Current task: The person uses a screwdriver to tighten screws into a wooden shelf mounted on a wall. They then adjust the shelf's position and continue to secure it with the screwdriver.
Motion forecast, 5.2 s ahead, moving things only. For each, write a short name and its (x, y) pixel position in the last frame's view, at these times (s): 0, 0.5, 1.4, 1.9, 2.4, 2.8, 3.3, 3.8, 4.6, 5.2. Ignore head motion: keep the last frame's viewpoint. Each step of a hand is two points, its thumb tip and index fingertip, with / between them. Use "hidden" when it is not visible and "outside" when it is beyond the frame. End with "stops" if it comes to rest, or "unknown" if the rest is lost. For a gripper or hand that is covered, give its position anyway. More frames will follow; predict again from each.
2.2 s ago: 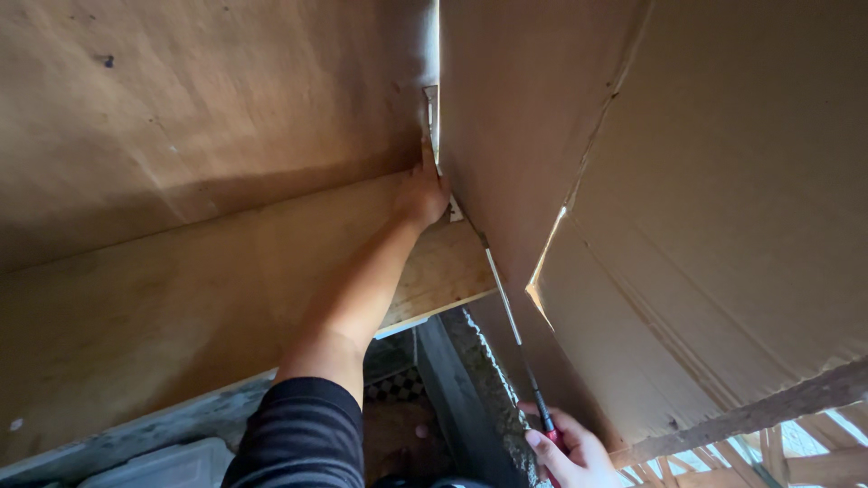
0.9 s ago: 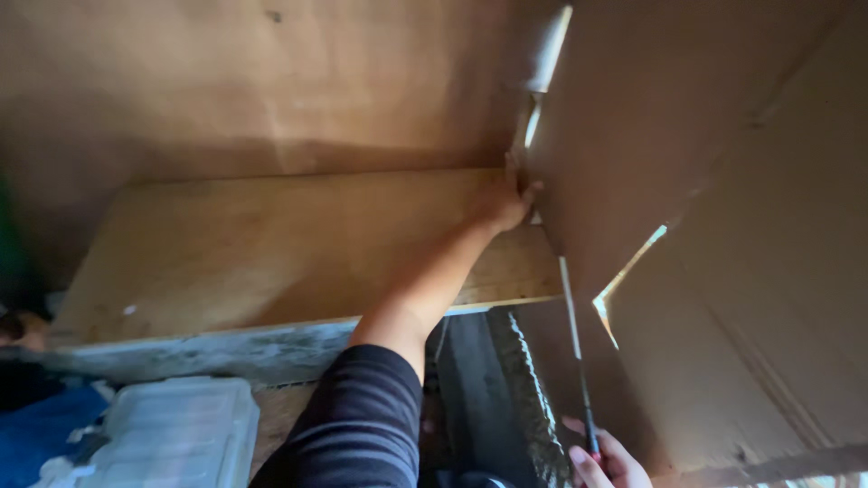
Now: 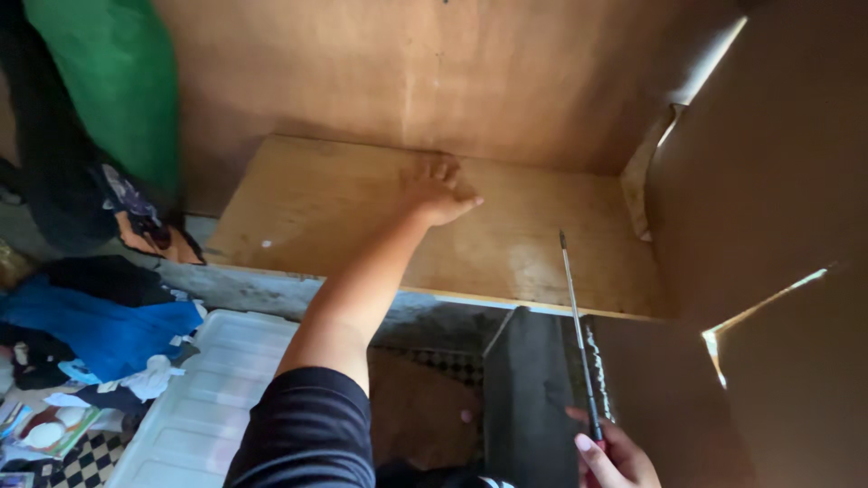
long screwdriver with red and black handle: (586, 369) (541, 374) (412, 392) (515, 421) (603, 449) (664, 469) (637, 440) (530, 346) (377, 331) (370, 331)
cream L-shaped shelf bracket: (637, 176) (637, 176) (637, 176) (637, 176) (637, 176) (618, 198) (590, 193) (349, 147) (263, 142) (263, 140)
left hand: (479, 204)/(457, 164) (392, 191)/(390, 172) (253, 206)/(266, 198) (420, 272)/(423, 218) (618, 261)/(617, 203) (619, 265)/(631, 221) (597, 219)/(593, 232) (356, 215)/(357, 186) (265, 206)/(272, 171) (269, 177)/(275, 170)
right hand: (579, 440)/(577, 419) (521, 447)/(523, 424) (382, 457)/(391, 435) outside/(486, 474) unknown

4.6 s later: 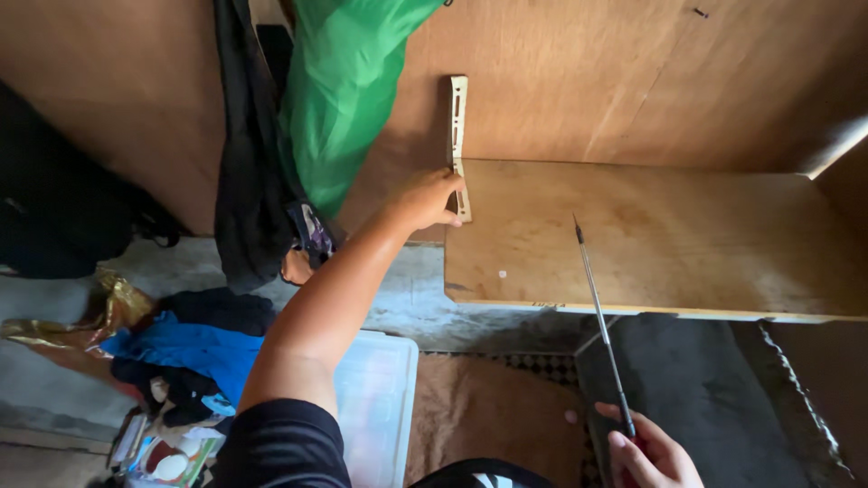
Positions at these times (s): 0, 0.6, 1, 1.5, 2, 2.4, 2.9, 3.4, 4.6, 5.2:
long screwdriver with red and black handle: (606, 346) (611, 349) (608, 349) (593, 352) (607, 392) (638, 425) (630, 452) (566, 440) (567, 432) (555, 413)
left hand: (457, 223)/(459, 184) (458, 192)/(457, 183) (456, 193)/(454, 186) (461, 194)/(459, 190) (461, 189)/(458, 185) (461, 186)/(457, 183) (451, 189)/(449, 185) (454, 190)/(452, 184) stops
right hand: (615, 437)/(605, 413) (614, 444)/(605, 420) (609, 440)/(600, 416) (598, 446)/(585, 415) (605, 487)/(592, 452) outside outside outside outside outside/(546, 487)

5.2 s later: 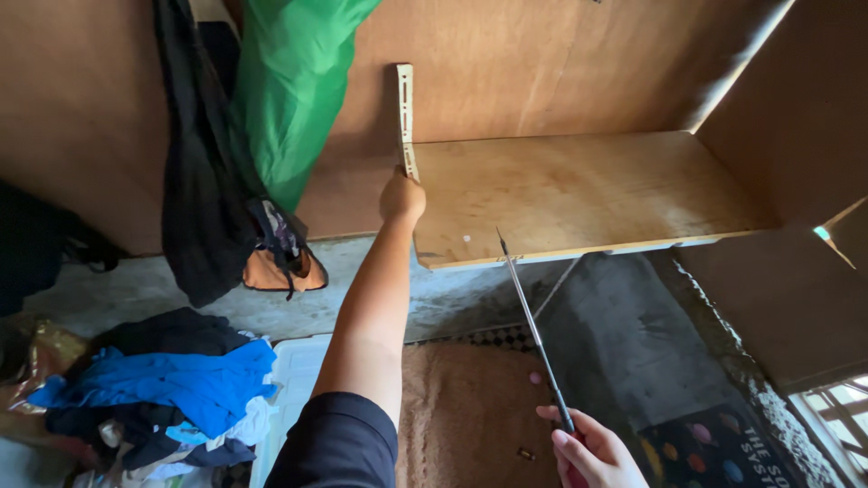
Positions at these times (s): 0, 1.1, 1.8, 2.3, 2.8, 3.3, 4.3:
long screwdriver with red and black handle: (541, 347) (537, 351) (536, 358) (540, 357) (540, 351) (540, 345) (475, 127)
left hand: (412, 177)/(407, 174) (412, 172)/(407, 168) (419, 175)/(402, 164) (407, 156)/(396, 138) (415, 154)/(399, 139) (416, 137)/(412, 138) (410, 137)/(408, 139)
right hand: (557, 436)/(546, 414) (551, 436)/(542, 415) (551, 443)/(540, 419) (551, 444)/(542, 421) (548, 437)/(540, 415) (546, 426)/(539, 406) (476, 186)/(466, 180)

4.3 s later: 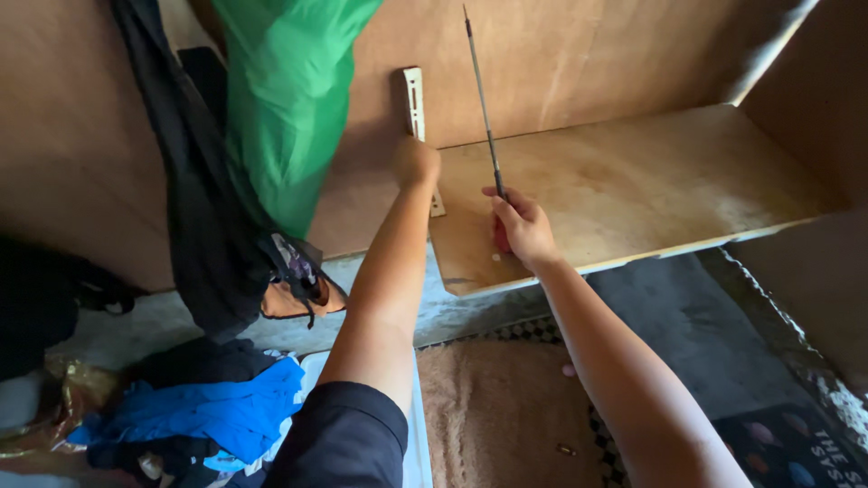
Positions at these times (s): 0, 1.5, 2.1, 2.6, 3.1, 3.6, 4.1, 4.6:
long screwdriver with red and black handle: (490, 134) (487, 134) (484, 132) (484, 129) (486, 130) (490, 134) (547, 173) (675, 230)
cream L-shaped shelf bracket: (422, 142) (422, 144) (421, 142) (422, 142) (421, 142) (422, 144) (412, 143) (463, 134)
left hand: (422, 145)/(419, 147) (424, 148)/(421, 147) (425, 148)/(420, 149) (424, 147)/(421, 149) (425, 148)/(421, 148) (425, 147)/(421, 147) (428, 144)/(390, 133) (565, 165)/(525, 136)
right hand: (496, 200)/(485, 193) (493, 203)/(483, 198) (492, 203)/(483, 198) (492, 203)/(483, 198) (492, 204)/(484, 197) (496, 209)/(488, 199) (551, 248)/(537, 241) (692, 301)/(666, 288)

